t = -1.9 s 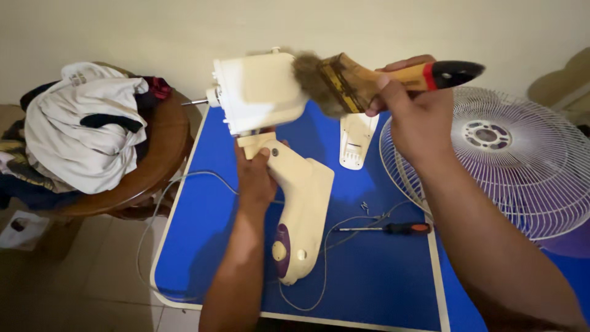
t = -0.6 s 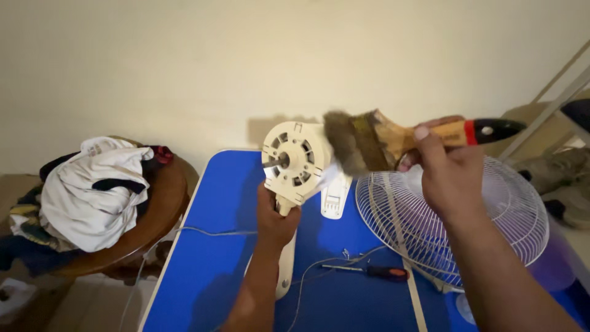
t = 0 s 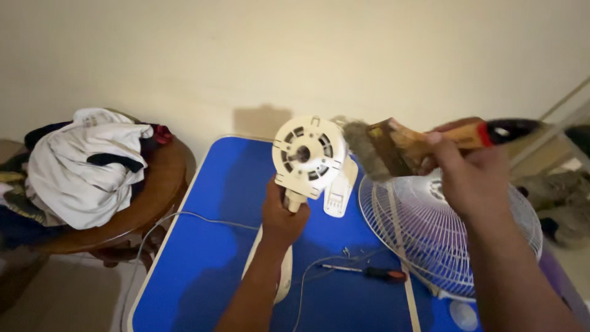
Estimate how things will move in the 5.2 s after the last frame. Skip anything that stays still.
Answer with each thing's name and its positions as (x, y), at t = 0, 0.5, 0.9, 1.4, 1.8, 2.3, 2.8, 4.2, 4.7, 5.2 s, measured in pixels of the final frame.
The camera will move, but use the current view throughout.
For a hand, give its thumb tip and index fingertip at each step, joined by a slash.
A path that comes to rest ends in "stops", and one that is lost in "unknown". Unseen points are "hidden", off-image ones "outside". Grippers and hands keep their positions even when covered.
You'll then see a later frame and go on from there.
cream fan motor body with stand: (301, 181) (300, 181) (301, 185) (299, 185) (300, 186) (298, 192) (293, 202) (294, 183) (287, 182) (280, 181)
wide wooden paintbrush: (419, 146) (415, 141) (378, 138) (338, 133) (320, 137) (287, 158) (259, 193) (351, 170) (351, 152) (370, 149)
left hand: (303, 203)/(286, 172) (303, 204)/(283, 170) (306, 203)/(282, 171) (306, 201)/(278, 170) (306, 203)/(280, 170) (304, 203)/(278, 173) (303, 199)/(292, 180) (300, 201)/(273, 169) (292, 199)/(268, 168) (287, 198)/(267, 171)
right hand: (432, 136)/(433, 136) (433, 130)/(444, 127) (379, 131)/(398, 131) (337, 141)/(356, 123) (326, 151)/(332, 129) (307, 179)/(300, 154) (286, 221)/(272, 192) (353, 184)/(364, 161) (356, 161)/(368, 144) (377, 149)/(391, 139)

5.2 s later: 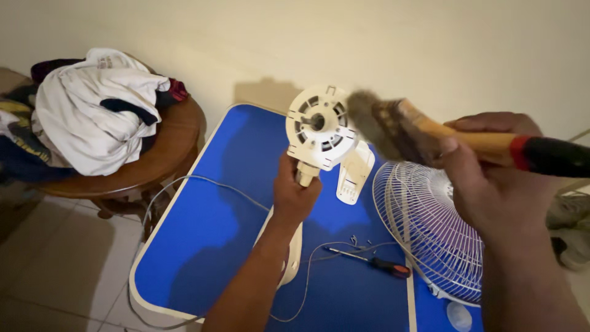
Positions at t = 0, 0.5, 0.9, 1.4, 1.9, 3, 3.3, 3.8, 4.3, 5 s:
cream fan motor body with stand: (312, 157) (304, 165) (304, 164) (304, 171) (309, 176) (306, 177) (307, 173) (310, 172) (308, 171) (305, 172)
wide wooden paintbrush: (438, 140) (441, 134) (430, 146) (457, 147) (469, 122) (426, 136) (420, 166) (403, 185) (398, 194) (413, 180)
left hand: (316, 176)/(300, 145) (310, 176)/(294, 146) (307, 177)/(294, 143) (298, 178)/(291, 147) (299, 179)/(306, 154) (292, 176)/(312, 162) (297, 176)/(310, 158) (302, 179)/(305, 153) (296, 175)/(302, 149) (293, 174)/(292, 145)
right hand: (448, 141)/(465, 133) (466, 129)/(470, 125) (454, 145)/(456, 139) (485, 148)/(482, 143) (497, 129)/(501, 120) (454, 134)/(449, 136) (447, 170)/(443, 173) (427, 200)/(419, 199) (427, 206)/(419, 206) (439, 191)/(439, 189)

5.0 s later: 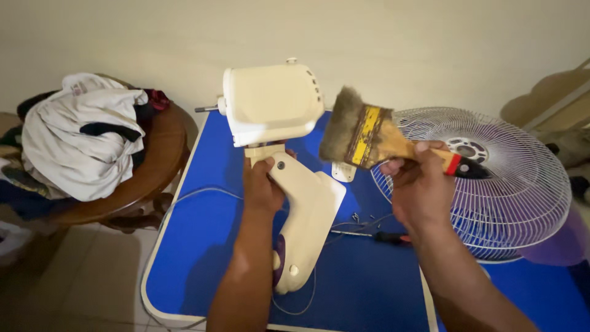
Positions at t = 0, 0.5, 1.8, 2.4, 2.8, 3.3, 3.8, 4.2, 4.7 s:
cream fan motor body with stand: (284, 159) (267, 164) (257, 169) stops
wide wooden paintbrush: (392, 143) (361, 164) (350, 179) (351, 185) (345, 181) (353, 178) (396, 163) (405, 165) (397, 168)
white plastic fan base plate: (343, 170) (343, 170) (343, 170) (343, 170) (343, 170) (343, 170) (343, 170) (351, 148) (347, 148)
left hand: (270, 164)/(264, 135) (256, 158)/(256, 143) (244, 152)/(254, 151) (244, 149)/(252, 150) (249, 152)/(257, 157) (262, 174)/(245, 151) (339, 161)/(330, 157) (344, 173)/(331, 167) (344, 169)/(326, 159)
right hand: (422, 148)/(421, 146) (382, 164)/(381, 163) (369, 180)/(365, 180) (372, 181)/(366, 184) (366, 181)/(359, 183) (370, 181)/(366, 182) (408, 166)/(407, 167) (422, 170)/(423, 167) (416, 169)/(416, 168)

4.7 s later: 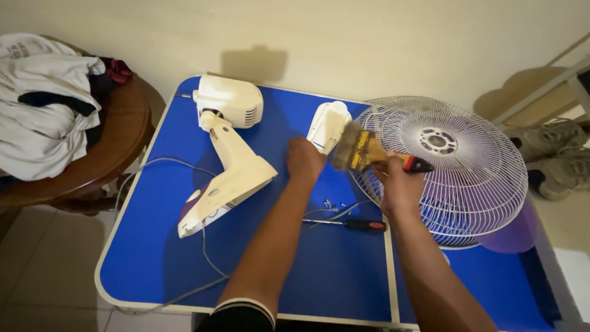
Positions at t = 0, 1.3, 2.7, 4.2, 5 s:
wide wooden paintbrush: (374, 153) (402, 130) (394, 111) (352, 130) (329, 159)
white plastic fan base plate: (326, 129) (318, 132) (327, 136) (329, 132) (315, 122)
left hand: (322, 152)/(305, 141) (306, 175)/(305, 159) (304, 169)/(307, 154) (304, 169)/(307, 155) (301, 161)/(308, 147)
right hand: (393, 155)/(393, 154) (422, 134)/(422, 129) (394, 130)/(405, 116) (362, 165)/(366, 140) (344, 186)/(344, 164)

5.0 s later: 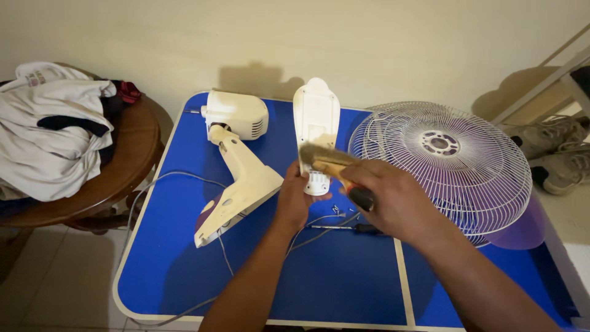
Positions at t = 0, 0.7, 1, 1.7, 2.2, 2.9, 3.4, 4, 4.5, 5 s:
wide wooden paintbrush: (334, 169) (335, 177) (335, 187) (337, 169) (353, 161) (365, 147) (368, 122) (361, 108) (362, 100) (347, 112)
white plastic fan base plate: (316, 135) (308, 128) (299, 127) (303, 127) (306, 129) (321, 136) (323, 139) (326, 141) (328, 142) (324, 138)
left hand: (305, 173)/(311, 159) (296, 167)/(310, 155) (294, 167)/(306, 153) (296, 170)/(305, 154) (296, 173)/(307, 159) (301, 176)/(312, 163) stops
right hand: (350, 194)/(349, 173) (355, 204)/(347, 182) (357, 211)/(351, 192) (351, 191)/(350, 170) (365, 184)/(366, 162) (373, 162)/(377, 144) (378, 138)/(388, 120) (374, 122)/(380, 103) (370, 117)/(378, 99) (360, 131)/(366, 112)

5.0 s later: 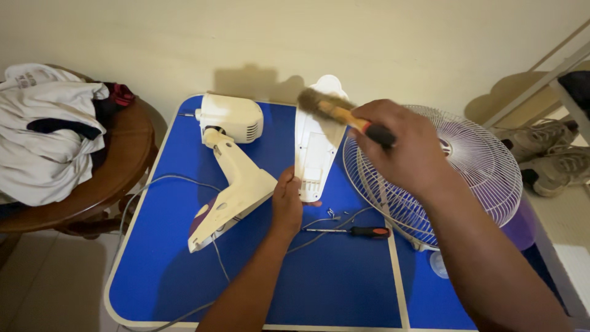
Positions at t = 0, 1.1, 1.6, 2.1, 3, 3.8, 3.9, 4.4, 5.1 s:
wide wooden paintbrush: (341, 114) (360, 124) (369, 115) (352, 137) (336, 176) (346, 199) (339, 202) (354, 200) (364, 179)
left hand: (297, 179)/(305, 166) (300, 179)/(307, 165) (298, 175)/(305, 161) (299, 176)/(308, 162) (294, 170)/(308, 156) (295, 171)/(310, 154) (294, 171)/(310, 154) (296, 173)/(306, 157) (329, 196)/(311, 162)
right hand: (354, 133)/(360, 114) (373, 142)/(380, 124) (372, 142)/(382, 122) (363, 160)/(368, 137) (346, 190)/(351, 170) (353, 219)/(359, 198) (353, 222)/(356, 203) (362, 221)/(364, 203) (369, 198)/(377, 181)

